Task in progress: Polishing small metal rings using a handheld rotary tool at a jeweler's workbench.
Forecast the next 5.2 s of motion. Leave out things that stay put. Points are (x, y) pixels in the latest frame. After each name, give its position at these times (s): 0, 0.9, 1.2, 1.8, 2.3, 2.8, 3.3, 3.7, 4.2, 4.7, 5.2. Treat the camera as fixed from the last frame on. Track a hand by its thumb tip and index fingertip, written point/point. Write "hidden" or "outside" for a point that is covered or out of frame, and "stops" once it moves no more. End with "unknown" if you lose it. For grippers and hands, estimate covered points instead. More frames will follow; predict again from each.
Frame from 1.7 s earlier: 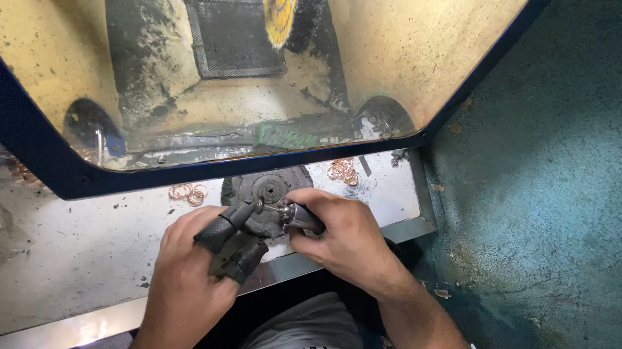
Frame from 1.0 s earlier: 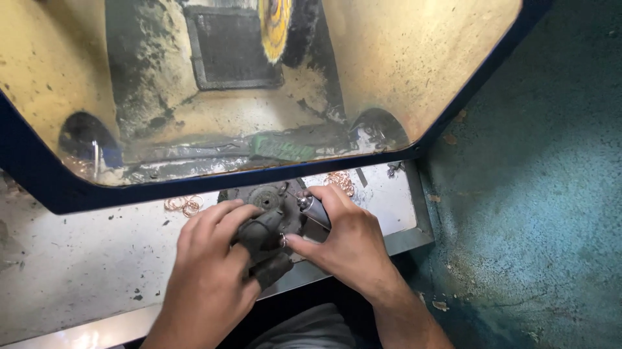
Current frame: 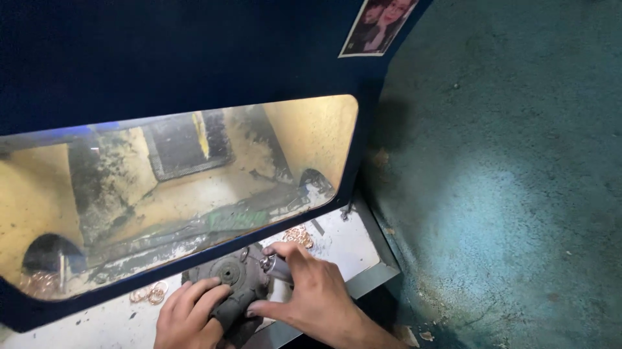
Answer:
silver handheld rotary tool: (280, 269) (289, 238) (293, 239) (295, 292) (290, 290) stops
left hand: (238, 323)/(235, 301) (232, 344)/(234, 322) (231, 344)/(234, 319) (237, 329)/(237, 323) (236, 327)/(240, 316) (233, 332)/(240, 314) (235, 331)/(242, 314) (230, 334)/(239, 315) (233, 332)/(236, 319) (231, 338)/(233, 325) (231, 333)/(238, 317)
right hand: (254, 309)/(271, 249) (273, 241)/(287, 217) (272, 249)/(291, 212) (274, 305)/(284, 278) (274, 303)/(280, 276) stops

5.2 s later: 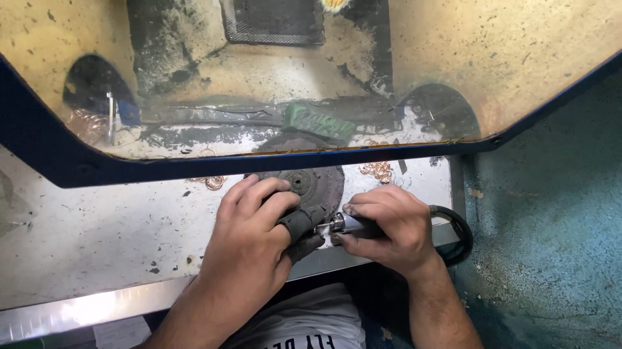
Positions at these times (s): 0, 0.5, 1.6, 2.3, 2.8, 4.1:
silver handheld rotary tool: (358, 225) (357, 224) (359, 224) (358, 225) (399, 211) (407, 211)
left hand: (285, 247)/(295, 234) (285, 246)/(293, 235) (282, 252)/(294, 234) (277, 254)/(289, 239) (275, 250)/(284, 244) (218, 202)/(170, 208)
right hand: (336, 235)/(353, 208) (336, 235)/(351, 207) (338, 233)/(355, 206) (337, 235)/(351, 209) (370, 215)/(402, 200) (386, 208)/(406, 196)

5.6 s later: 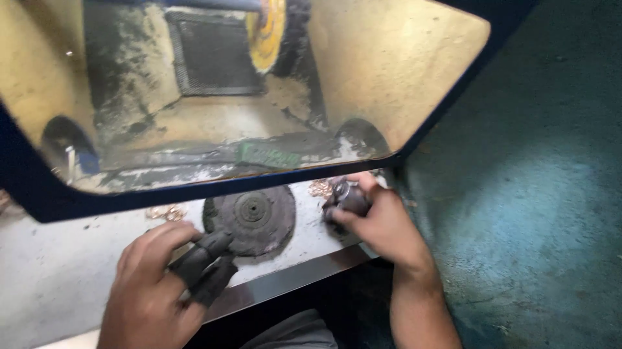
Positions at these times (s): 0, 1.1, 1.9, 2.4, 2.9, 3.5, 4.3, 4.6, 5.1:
silver handheld rotary tool: (352, 199) (309, 222) (306, 231) (302, 234) (305, 235) (327, 194) (338, 207) (332, 236) (315, 238)
left hand: (215, 281)/(202, 246) (259, 268)/(258, 250) (259, 265)/(253, 248) (254, 268)/(254, 249) (259, 267)/(256, 250) (279, 257)/(259, 252) (278, 256)/(259, 250) (257, 262)/(266, 237) (251, 265)/(265, 238)
right hand: (333, 214)/(335, 184) (284, 242)/(297, 198) (284, 245)/(294, 208) (284, 246)/(296, 213) (283, 250)/(300, 213) (309, 196)/(336, 196) (321, 215)/(337, 191) (310, 244)/(326, 220) (297, 249)/(307, 225)

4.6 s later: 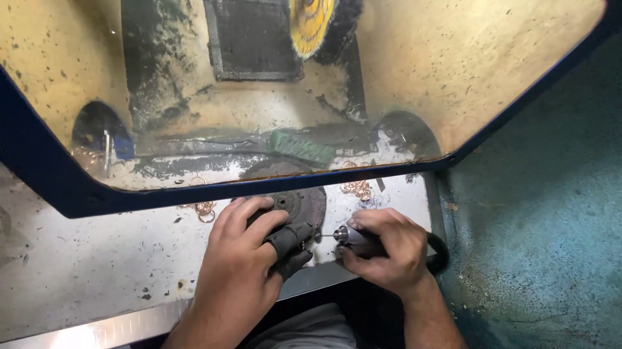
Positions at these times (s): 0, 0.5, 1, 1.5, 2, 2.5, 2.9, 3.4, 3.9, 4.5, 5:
silver handheld rotary tool: (363, 239) (345, 240) stops
left hand: (282, 259)/(293, 234) (276, 261)/(292, 235) (301, 250)/(305, 230) (300, 251)/(300, 231) (303, 251)/(304, 230) (301, 250)/(295, 234) (285, 256)/(295, 233) (277, 262)/(287, 241) (276, 262)/(299, 231) (273, 266)/(293, 237) (277, 260)/(296, 234)
right hand: (339, 246)/(357, 222) (324, 250)/(337, 225) (325, 248)/(337, 224) (327, 251)/(339, 226) (326, 250)/(337, 225) (323, 249)/(335, 228) (321, 248)/(333, 227) (322, 248)/(335, 226) stops

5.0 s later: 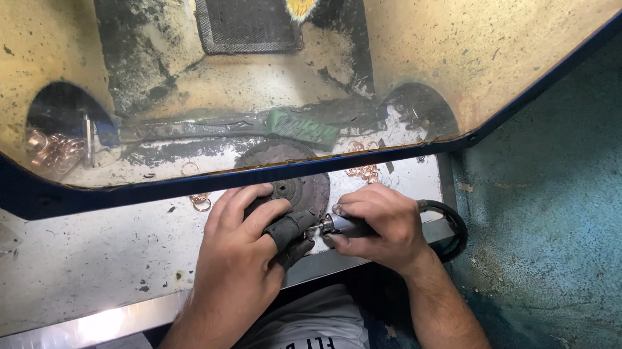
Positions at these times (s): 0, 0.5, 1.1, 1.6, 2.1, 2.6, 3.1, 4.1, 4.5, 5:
silver handheld rotary tool: (347, 226) (346, 227) (385, 204) (382, 204) (385, 205) (413, 206) (409, 152) (397, 157) (334, 206) (331, 207)
left hand: (279, 250)/(297, 223) (279, 253)/(295, 227) (310, 242)/(288, 229) (297, 248)/(296, 224) (269, 262)/(273, 222) (193, 227)/(147, 211) (232, 254)/(221, 214) (246, 279)/(231, 225) (233, 269)/(228, 237) (279, 275)/(263, 245)
right hand: (326, 236)/(341, 209) (327, 239)/(340, 215) (363, 208)/(386, 191) (361, 206)/(384, 193) (365, 205)/(387, 191) (385, 207)/(412, 189) (394, 150)/(395, 126) (377, 157)/(385, 128) (318, 229)/(310, 207) (313, 223)/(309, 200)

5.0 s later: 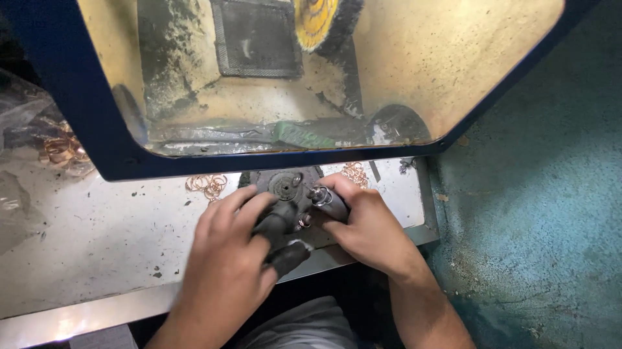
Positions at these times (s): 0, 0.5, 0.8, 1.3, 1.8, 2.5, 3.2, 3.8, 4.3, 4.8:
silver handheld rotary tool: (330, 204) (342, 210) (339, 209) (356, 174) (361, 181) (343, 222) stops
left hand: (282, 265)/(270, 236) (288, 251)/(291, 227) (280, 256)/(280, 241) (286, 245)/(295, 228) (302, 238)/(297, 226) (276, 243)/(294, 218) (276, 243)/(287, 226) (275, 243)/(293, 221) (274, 247)/(294, 219) (275, 250)/(290, 226)
right hand: (315, 217)/(311, 198) (320, 224)/(333, 191) (307, 233)/(335, 191) (342, 173)/(359, 163) (340, 183)/(361, 152) (324, 230)/(337, 204) (326, 228)/(336, 206) (325, 228)/(334, 205) (326, 228)/(335, 205) (322, 231)/(332, 206)

